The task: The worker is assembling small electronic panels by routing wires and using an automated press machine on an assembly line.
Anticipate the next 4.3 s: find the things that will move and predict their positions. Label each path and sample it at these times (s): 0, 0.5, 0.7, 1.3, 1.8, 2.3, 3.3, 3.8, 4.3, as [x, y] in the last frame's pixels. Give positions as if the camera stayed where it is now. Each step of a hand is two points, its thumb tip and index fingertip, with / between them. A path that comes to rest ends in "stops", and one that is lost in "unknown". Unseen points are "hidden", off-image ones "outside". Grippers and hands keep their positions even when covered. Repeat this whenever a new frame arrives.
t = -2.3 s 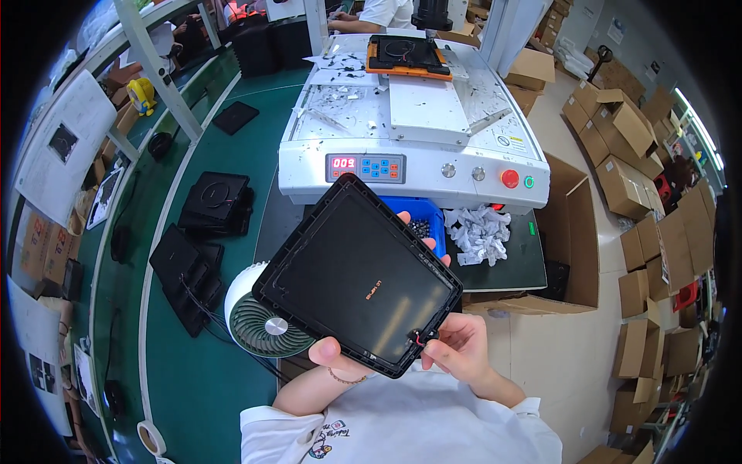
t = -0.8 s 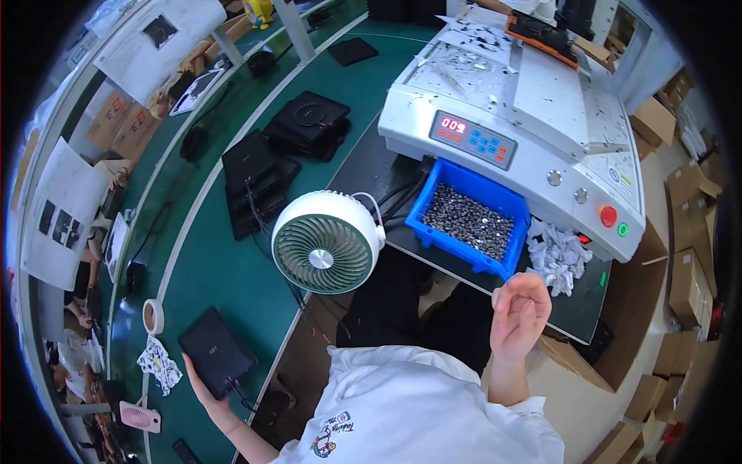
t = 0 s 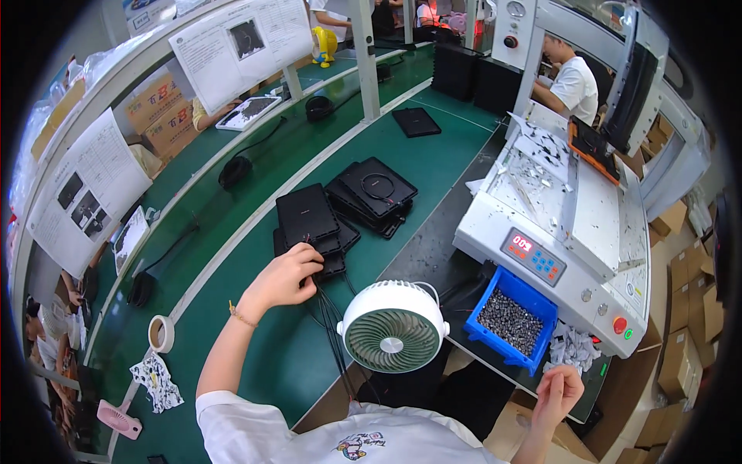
black plastic panel with wire: [306, 216] [306, 216] [306, 216] [306, 216] [306, 216] [317, 223] [320, 222] [328, 229] [323, 222]
left hand: [308, 277]/[318, 269] [303, 272]/[304, 268] [310, 275]/[299, 268] [300, 241]/[308, 257] [282, 234]/[300, 216] [288, 236]/[277, 232] [311, 219]/[324, 227] [309, 220]/[324, 226] [309, 191]/[312, 186]
right hand: [557, 369]/[547, 372] [465, 336]/[466, 333] [421, 315]/[422, 308] [312, 240]/[299, 242] [343, 187]/[343, 192] [348, 227]/[340, 225] [328, 244]/[347, 248] [356, 228]/[370, 222] [354, 231]/[361, 229]

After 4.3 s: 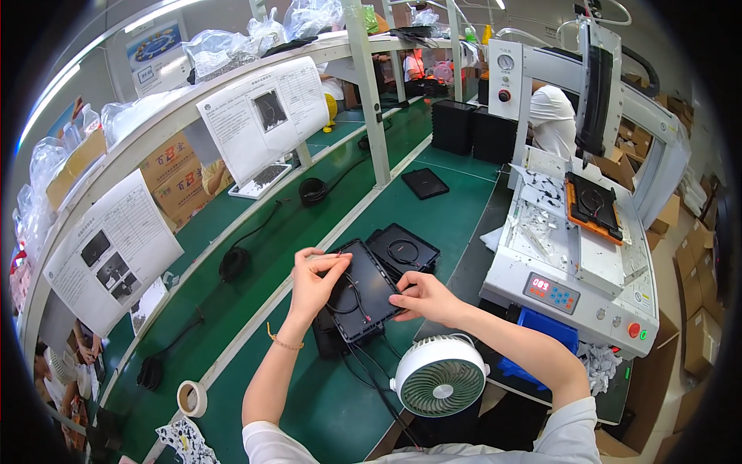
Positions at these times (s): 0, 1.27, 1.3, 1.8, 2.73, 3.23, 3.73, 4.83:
black plastic panel with wire: [357, 290] [521, 343] [523, 343] [521, 334] [522, 344] [520, 345] [520, 346] [558, 339]
left hand: [347, 263]/[349, 258] [487, 323]/[516, 324] [490, 322]/[517, 323] [490, 316]/[517, 315] [503, 330]/[526, 332] [500, 329]/[524, 332] [506, 331]/[524, 333] [511, 297]/[499, 269]
right hand: [392, 297]/[398, 294] [572, 345]/[563, 348] [566, 350]/[560, 350] [537, 368]/[536, 361] [529, 403]/[533, 394] [523, 409]/[528, 397] [525, 407]/[532, 396] [547, 392]/[587, 319]

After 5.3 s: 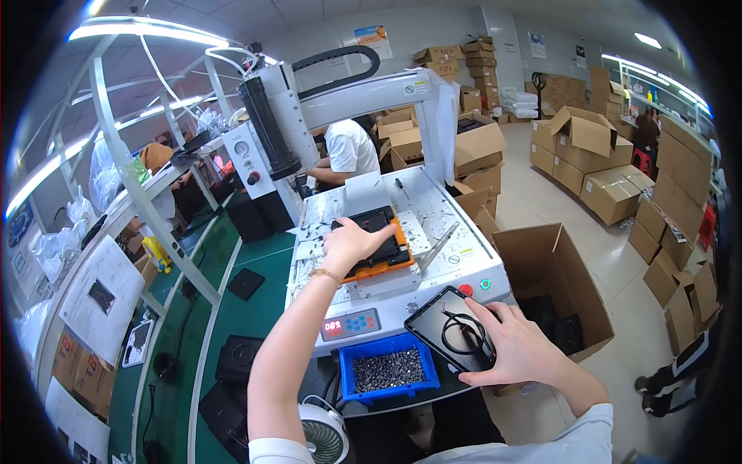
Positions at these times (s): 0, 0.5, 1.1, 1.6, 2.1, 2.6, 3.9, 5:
black plastic panel with wire: [456, 332] [440, 253] [354, 244] [357, 244] [340, 234] stops
black plastic panel with wire: [369, 235] [324, 215] [256, 286] [260, 295] [271, 302] [305, 304] [291, 322] [361, 387]
left hand: [391, 231]/[336, 221] [357, 225]/[297, 179] [288, 296]/[231, 242] [294, 306]/[238, 250] [303, 316]/[250, 260] [330, 328]/[279, 262] [323, 351]/[264, 285] [314, 372]/[389, 364]
right hand: [464, 378]/[472, 301] [427, 294]/[455, 231] [333, 255]/[373, 214] [335, 257]/[375, 214] [365, 255]/[401, 211] [466, 315]/[489, 286] [341, 264]/[339, 275] [405, 376]/[398, 367]

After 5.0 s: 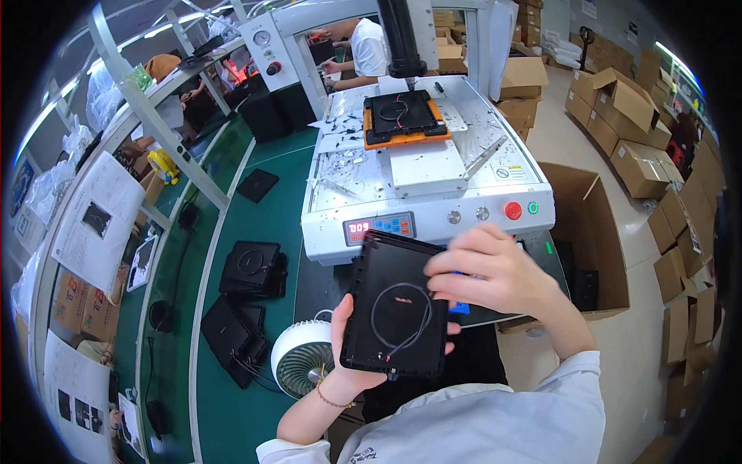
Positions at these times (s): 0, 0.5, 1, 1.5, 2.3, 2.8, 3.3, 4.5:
black plastic panel with wire: [398, 305] [302, 293] [344, 305] [355, 309] [363, 334] outside outside outside
left hand: [342, 283]/[429, 280] [275, 330]/[302, 242] [306, 338]/[346, 252] [323, 360]/[371, 260] [315, 376]/[372, 286] outside/[251, 463] outside [232, 353]/[236, 358]
right hand: [449, 298]/[445, 286] [446, 362]/[455, 327] [416, 357]/[415, 354] [421, 350]/[427, 358] [420, 369]/[422, 370] [409, 361]/[396, 337] [415, 339]/[412, 334] [220, 307]/[209, 306]

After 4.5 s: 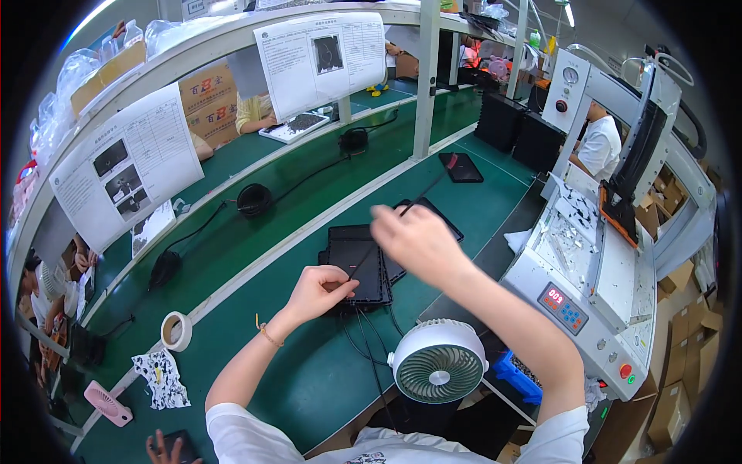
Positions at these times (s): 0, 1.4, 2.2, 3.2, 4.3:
black plastic panel with wire: [354, 267] [360, 276] [351, 287] [372, 257] [546, 338]
left hand: [352, 283]/[347, 289] [353, 278]/[369, 261] [363, 270]/[372, 271] [350, 246]/[340, 233] [487, 321]/[481, 278]
right hand: [396, 244]/[388, 233] [380, 315]/[359, 304] [371, 278]/[383, 285] [408, 296]/[409, 214] [527, 407]/[601, 337]

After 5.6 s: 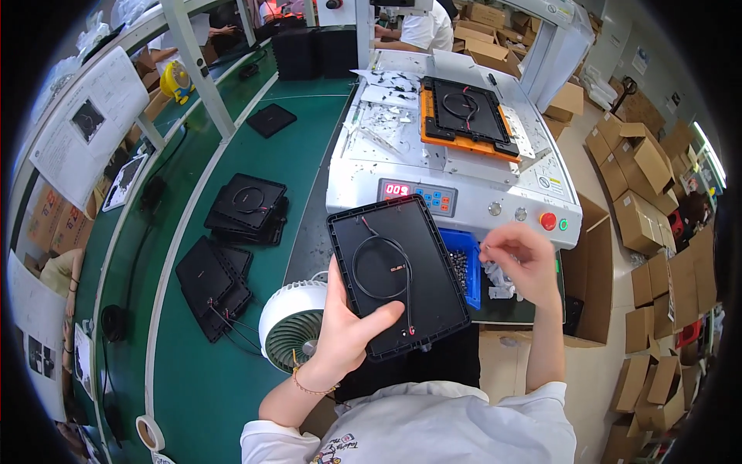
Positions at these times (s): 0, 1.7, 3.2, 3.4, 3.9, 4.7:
black plastic panel with wire: [466, 111] [466, 111] [354, 76] [344, 112] [384, 164] [447, 303]
black plastic panel with wire: [398, 276] [398, 272] [484, 101] [483, 107] [526, 98] [526, 98]
left hand: [402, 305]/[369, 243] [398, 299]/[375, 247] [390, 99]/[315, 34] [377, 136]/[304, 65] [404, 203]/[342, 103] [464, 333]/[439, 231]
right hand: [488, 256]/[487, 248] [412, 343]/[446, 236] [428, 117]/[486, 89] [425, 110]/[486, 87] [534, 236]/[564, 220] [507, 287]/[495, 256]

